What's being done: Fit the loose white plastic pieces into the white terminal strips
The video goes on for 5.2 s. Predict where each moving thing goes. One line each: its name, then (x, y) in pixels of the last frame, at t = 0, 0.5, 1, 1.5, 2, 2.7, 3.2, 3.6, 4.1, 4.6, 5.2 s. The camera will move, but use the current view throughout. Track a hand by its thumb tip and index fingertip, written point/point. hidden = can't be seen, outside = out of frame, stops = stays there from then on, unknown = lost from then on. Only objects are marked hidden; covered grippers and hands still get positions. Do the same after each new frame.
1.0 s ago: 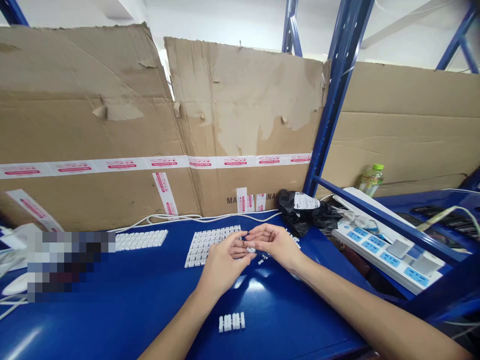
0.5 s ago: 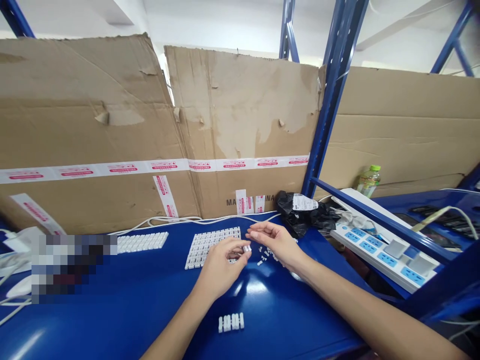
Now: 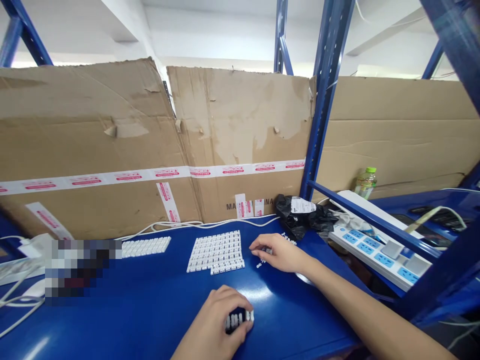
small white terminal block: (234, 272) (220, 297) (204, 328) stops
small white terminal block: (213, 271) (213, 271) (214, 270) (212, 280) (242, 246) (244, 253) (243, 253) (240, 248) (245, 252) (242, 249) hidden
tiny white plastic insert: hidden hidden hidden hidden (251, 241) (245, 250) (245, 252) hidden hidden hidden hidden
left hand: (249, 325)/(257, 317) (234, 331)/(239, 331) (215, 275)/(221, 264) (210, 281)/(216, 270) (243, 249)/(242, 235) (245, 259)/(244, 244) (244, 258)/(243, 247) (241, 253)/(239, 245) (247, 259)/(245, 249) (244, 255)/(241, 245) (247, 260)/(246, 244)
right hand: (256, 252)/(251, 253) (262, 254)/(245, 257) (258, 266)/(246, 260) (260, 259)/(255, 265) (251, 245)/(254, 241) (251, 250)/(247, 253) (250, 254)/(247, 257) (251, 251)/(244, 244) (248, 254)/(248, 250) (251, 254)/(240, 247) (248, 269)/(236, 256)

